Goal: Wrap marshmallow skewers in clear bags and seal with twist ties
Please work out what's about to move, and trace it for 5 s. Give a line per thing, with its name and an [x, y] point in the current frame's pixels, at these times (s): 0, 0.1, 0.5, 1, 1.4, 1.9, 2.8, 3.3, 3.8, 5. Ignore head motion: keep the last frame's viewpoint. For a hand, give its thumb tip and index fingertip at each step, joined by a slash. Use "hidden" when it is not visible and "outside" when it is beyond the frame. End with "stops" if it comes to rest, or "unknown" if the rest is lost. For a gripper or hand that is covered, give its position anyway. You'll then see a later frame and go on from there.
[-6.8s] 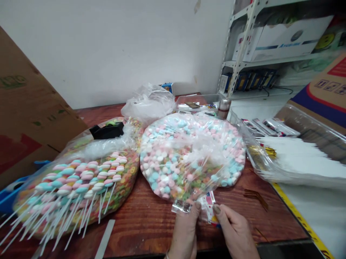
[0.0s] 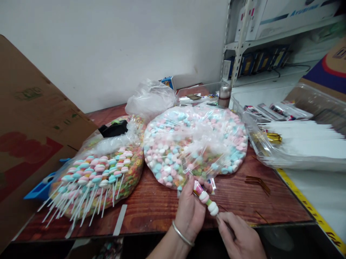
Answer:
clear printed candy bag: [193, 181] [194, 179] [191, 179] [196, 180] [194, 180] [197, 177] [198, 175] [197, 175] [191, 170] [195, 171]
pink and white marshmallow skewer: [206, 199] [208, 198] [207, 199] [208, 200] [208, 198] [208, 193] [205, 186] [204, 186] [199, 180] [199, 178]
left hand: [192, 174]/[198, 179] [195, 176]/[200, 181] [195, 174]/[196, 170] [197, 175]/[203, 178] [197, 173]/[201, 173] [199, 175]/[207, 173] [201, 168]/[204, 172] [201, 171]/[207, 178] [195, 164]/[198, 162] [199, 166]/[202, 166]
right hand: [220, 222]/[217, 225] [220, 217]/[220, 228] [221, 213]/[218, 225] [221, 226]/[216, 222] [221, 214]/[219, 227] [219, 210]/[219, 222] [218, 206]/[215, 212] [218, 199]/[215, 213] [216, 207]/[212, 205] [213, 196]/[211, 207]

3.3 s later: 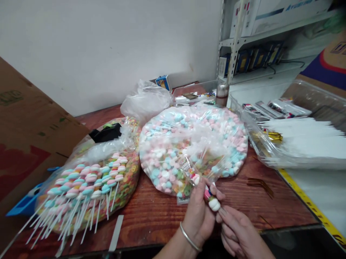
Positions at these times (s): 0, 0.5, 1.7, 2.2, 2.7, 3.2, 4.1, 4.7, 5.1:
clear printed candy bag: [198, 181] [191, 177] [195, 177] [192, 178] [195, 181] [199, 182] [202, 174] [206, 178] [191, 174]
pink and white marshmallow skewer: [206, 193] [199, 186] [200, 184] [197, 187] [199, 187] [200, 184] [203, 176] [207, 180] [192, 176]
left hand: [202, 178]/[209, 184] [196, 169]/[198, 167] [200, 172]/[203, 172] [193, 166]/[195, 165] [186, 165]/[196, 168] [192, 166]/[194, 163] [216, 186]/[220, 180] [216, 199]/[224, 201] [203, 191]/[204, 196]
right hand: [221, 207]/[218, 222] [219, 215]/[215, 213] [216, 203]/[214, 215] [219, 212]/[214, 223] [219, 216]/[218, 229] [221, 212]/[216, 217] [219, 194]/[213, 195] [220, 200]/[217, 215] [234, 211]/[230, 213]

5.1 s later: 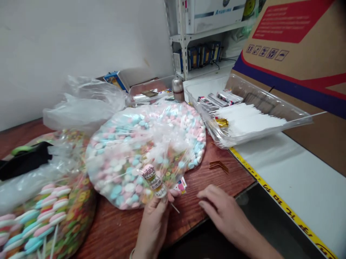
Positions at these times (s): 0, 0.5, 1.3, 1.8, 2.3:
clear printed candy bag: [155, 183] [177, 188] [191, 178] [186, 174] [184, 172]
pink and white marshmallow skewer: [156, 185] [177, 188] [191, 178] [186, 174] [184, 172]
left hand: [169, 197]/[171, 201] [162, 204]/[173, 198] [178, 197]/[182, 195] [181, 194]/[184, 190] [179, 193]/[185, 189]
right hand: [201, 204]/[198, 206] [209, 191]/[211, 198] [183, 202]/[183, 204] [185, 192]/[185, 197] [181, 193]/[182, 199]

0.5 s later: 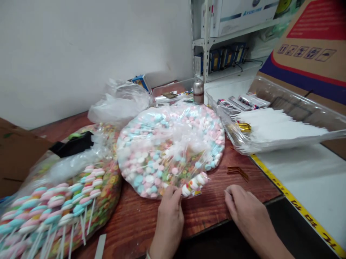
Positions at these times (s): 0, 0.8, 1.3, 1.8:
clear printed candy bag: [194, 185] [208, 177] [203, 173] [201, 170]
pink and white marshmallow skewer: [194, 185] [208, 177] [203, 173] [201, 170]
left hand: [179, 196]/[188, 193] [194, 193]/[198, 191] [197, 190]/[201, 187] [196, 189]/[202, 187]
right hand: [226, 193]/[227, 200] [199, 199]/[198, 201] [202, 189]/[200, 194] [198, 189]/[198, 195]

